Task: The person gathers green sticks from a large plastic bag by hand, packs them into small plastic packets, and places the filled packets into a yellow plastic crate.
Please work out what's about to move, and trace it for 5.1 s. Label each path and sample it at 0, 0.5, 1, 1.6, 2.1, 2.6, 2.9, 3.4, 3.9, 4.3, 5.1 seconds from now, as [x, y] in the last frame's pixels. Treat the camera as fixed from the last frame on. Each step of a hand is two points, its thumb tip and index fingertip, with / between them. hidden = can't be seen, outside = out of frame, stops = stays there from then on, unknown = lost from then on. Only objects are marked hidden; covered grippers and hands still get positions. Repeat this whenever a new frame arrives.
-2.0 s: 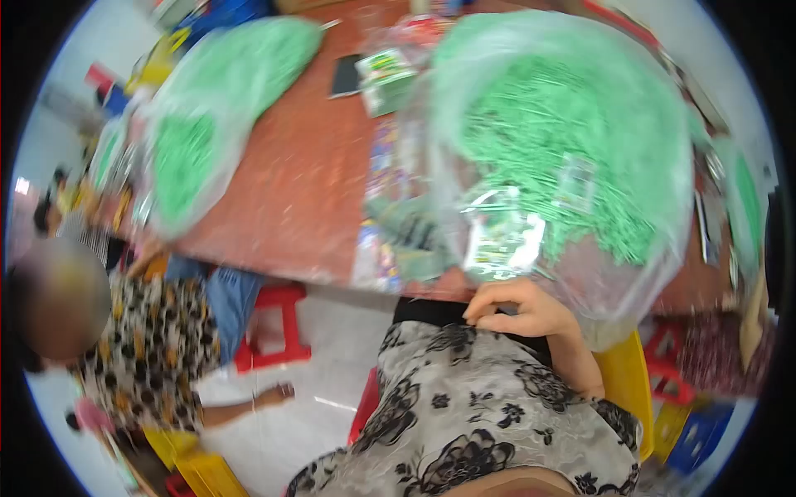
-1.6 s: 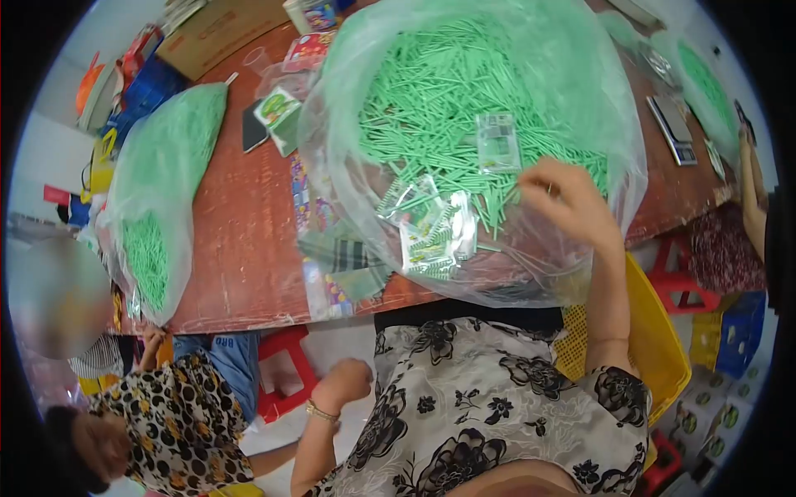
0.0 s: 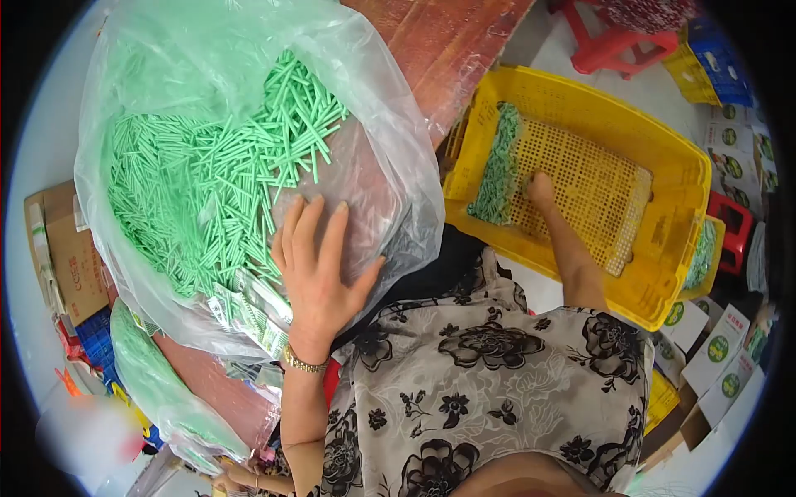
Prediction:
bunch of green sticks: hidden hidden hidden hidden hidden [141, 201] [133, 253] [130, 261] [128, 218] [147, 209] [164, 247]
left hand: [372, 259]/[344, 207] [367, 270]/[339, 216] [239, 304]/[209, 294] [147, 297]/[124, 295] [161, 271]/[127, 257] [132, 277]/[115, 272] [117, 286]/[135, 243] [126, 276]/[136, 243] [156, 231]/[155, 232] [141, 240]/[137, 237] [212, 329]/[206, 326]
right hand: [530, 177]/[532, 180] [525, 149]/[529, 154] [173, 249]/[164, 237] [160, 227]/[157, 216] [198, 218]/[182, 216] [141, 220]/[133, 200] [122, 263]/[142, 261] [129, 281]/[132, 270] [115, 233]/[137, 232] [132, 228]/[150, 210] [161, 278]/[178, 254]

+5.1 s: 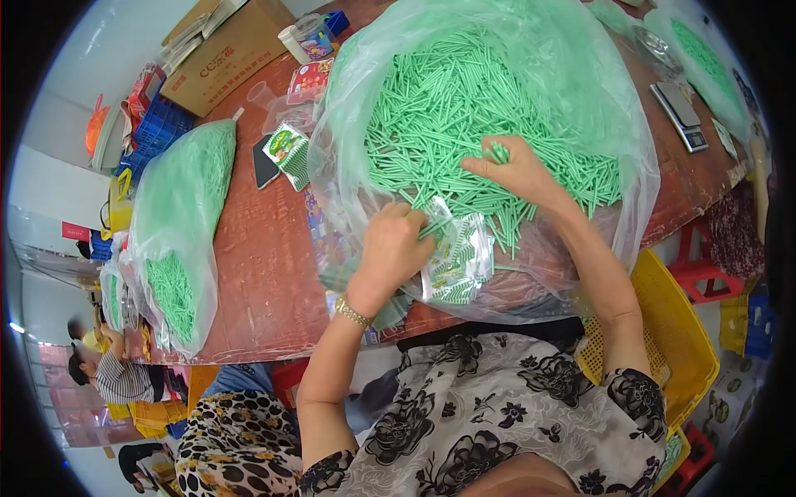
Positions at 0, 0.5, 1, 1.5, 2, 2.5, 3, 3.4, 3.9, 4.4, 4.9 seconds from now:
bunch of green sticks: [496, 153] [464, 222] [550, 173] [509, 234] [531, 152] [503, 180] [499, 193] [470, 195] [686, 258] hidden hidden
small clear packet with green print: hidden [443, 229] [499, 160] [462, 212] [465, 223] [478, 223] [470, 222] [468, 202] [684, 256] hidden hidden
left hand: [428, 233]/[420, 226] [415, 199]/[408, 192] [450, 206]/[438, 193] [443, 196]/[441, 198] [455, 214]/[459, 199] [467, 217]/[470, 202] [460, 211]/[460, 199] [454, 193]/[455, 173] [471, 204]/[474, 181] [458, 205]/[463, 191] [419, 208]/[422, 192]
right hand: [465, 161]/[483, 165] [460, 232]/[470, 214] [522, 165]/[519, 171] [485, 232]/[484, 235] [510, 135]/[501, 155] [510, 129]/[504, 170] [495, 156]/[459, 171] [492, 193]/[491, 125] [698, 261]/[697, 256] [569, 330]/[569, 331] [667, 282]/[660, 284]

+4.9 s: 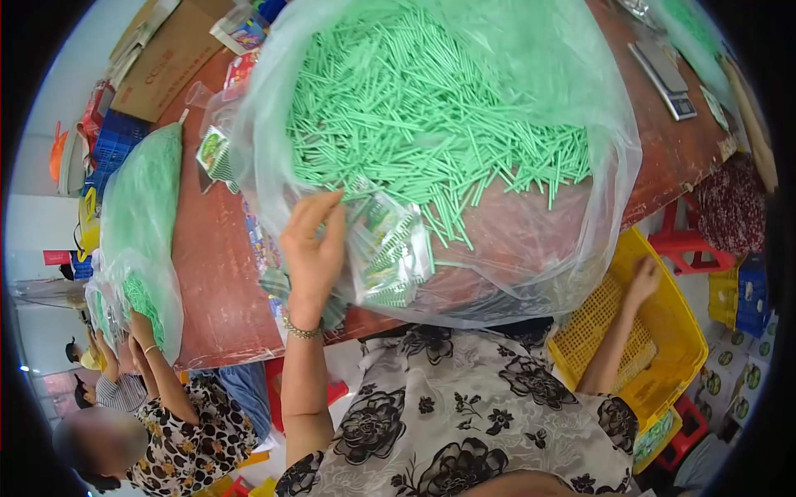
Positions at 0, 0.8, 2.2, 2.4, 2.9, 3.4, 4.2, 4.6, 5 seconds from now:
left hand: [338, 209]/[339, 191] [363, 206]/[362, 188] [485, 256]/[501, 230] [474, 255]/[486, 231] [475, 246]/[489, 227] [457, 248]/[470, 231] [357, 231]/[357, 212] [329, 187]/[324, 168] [331, 185]/[330, 170]
right hand: [646, 258]/[639, 259] [341, 128]/[332, 120] [555, 316]/[557, 326] [553, 312]/[557, 322] [560, 303]/[561, 308] [534, 307]/[540, 306] [572, 283]/[576, 279] [514, 150]/[513, 125] [318, 118]/[317, 103]

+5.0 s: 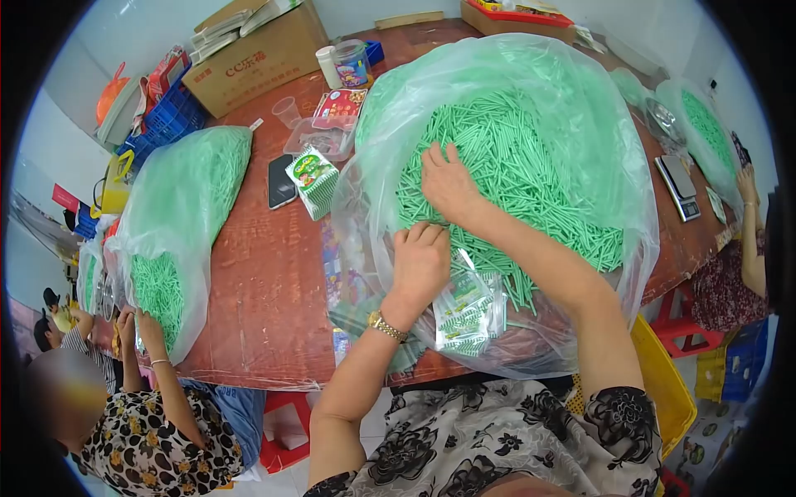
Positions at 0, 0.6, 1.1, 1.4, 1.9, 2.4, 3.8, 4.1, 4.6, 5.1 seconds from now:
bunch of green sticks: hidden hidden hidden [494, 187] [494, 204] [491, 215] [487, 271] [513, 244] [528, 271] [544, 237]
small clear packet with green print: hidden hidden hidden hidden hidden hidden [460, 278] [484, 247] [483, 252] [494, 282]
left hand: [446, 245]/[447, 232] [447, 245]/[447, 235] [512, 221]/[481, 171] [465, 187]/[458, 181] [481, 192]/[479, 193] [468, 181]/[492, 181] [460, 290]/[450, 269] [467, 305]/[448, 269] [483, 246]/[477, 251] [487, 276]/[491, 265]
right hand: [435, 183]/[435, 170] [449, 190]/[447, 175] [464, 202]/[471, 193] [473, 181]/[474, 189] [468, 202]/[472, 195] [466, 206]/[476, 204] [474, 277]/[494, 270] [498, 243]/[506, 242] [508, 262]/[506, 263] [554, 210]/[516, 237]

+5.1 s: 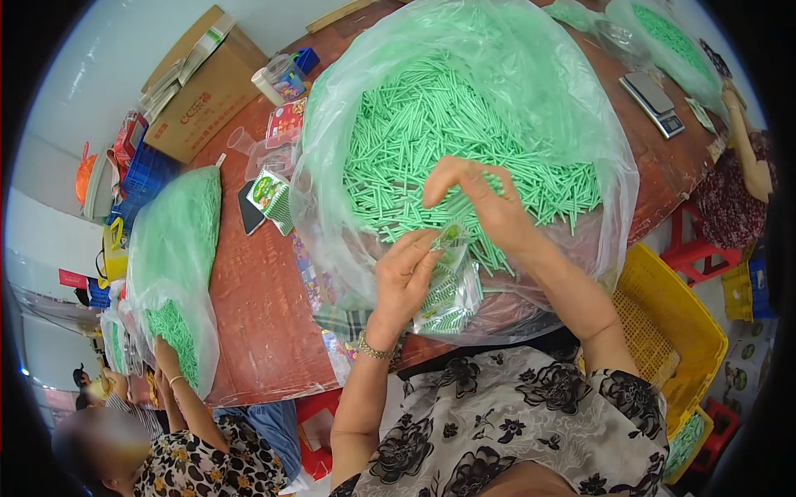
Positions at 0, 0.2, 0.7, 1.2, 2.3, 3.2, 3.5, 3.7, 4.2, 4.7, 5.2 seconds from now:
bunch of green sticks: [465, 199] [449, 218] [453, 225] [457, 223] hidden hidden hidden hidden hidden hidden hidden
small clear packet with green print: [446, 255] [444, 257] [447, 257] [456, 236] hidden hidden hidden hidden hidden hidden hidden
bunch of green sticks: hidden hidden hidden hidden hidden hidden hidden hidden [423, 191] [416, 183] [444, 244]
left hand: [437, 250]/[439, 238] [437, 251]/[438, 238] [436, 248]/[435, 235] [446, 228]/[445, 207] [407, 245]/[408, 236] [423, 235]/[420, 227] [407, 219]/[388, 194] [427, 196]/[380, 159] [371, 184]/[421, 170] [422, 183]/[410, 171] [414, 282]/[395, 263]
right hand: [463, 168]/[438, 207] [454, 192]/[427, 220] [438, 213]/[418, 225] [467, 225]/[457, 193] [568, 333]/[568, 331] [399, 128]/[394, 122] [408, 136]/[404, 132] [413, 168]/[411, 164] [393, 198]/[406, 186] [402, 198]/[413, 188] [424, 252]/[447, 242]

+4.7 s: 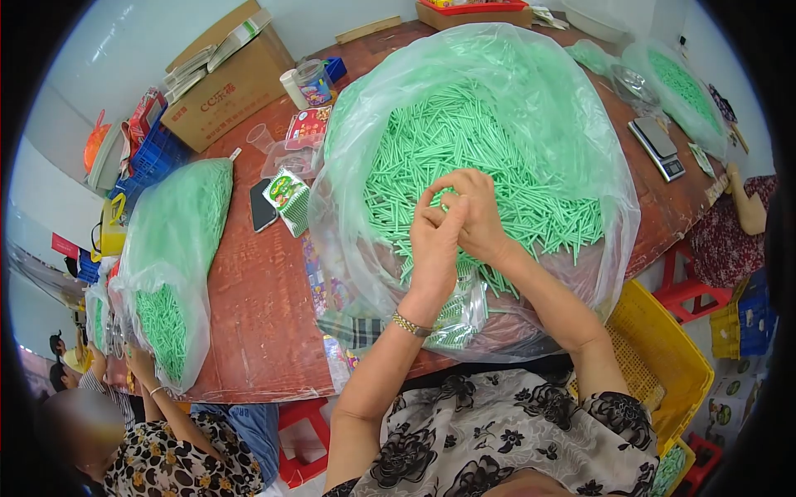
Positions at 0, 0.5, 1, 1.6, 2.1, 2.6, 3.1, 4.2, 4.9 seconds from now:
bunch of green sticks: [448, 199] [465, 261] [504, 212] [529, 203] [485, 243] [493, 193] [473, 220] [493, 206] [526, 225]
small clear packet with green print: hidden [440, 279] [477, 224] [453, 265] [450, 262] [454, 253] [456, 259] [482, 239] [526, 218]
left hand: [456, 199]/[439, 188] [435, 294]/[419, 274] [435, 279]/[422, 268] [443, 256]/[444, 256] [443, 251]/[445, 249] [447, 257]/[448, 246] [448, 260]/[446, 248] [468, 218]/[469, 203] [523, 233]/[516, 209]
right hand: [433, 212]/[445, 204] [446, 266]/[466, 259] [477, 214]/[484, 225] [497, 202]/[488, 218] [463, 240]/[464, 236] [481, 169]/[451, 195] [455, 204]/[436, 222] [474, 225]/[470, 183] [550, 211]/[546, 210]

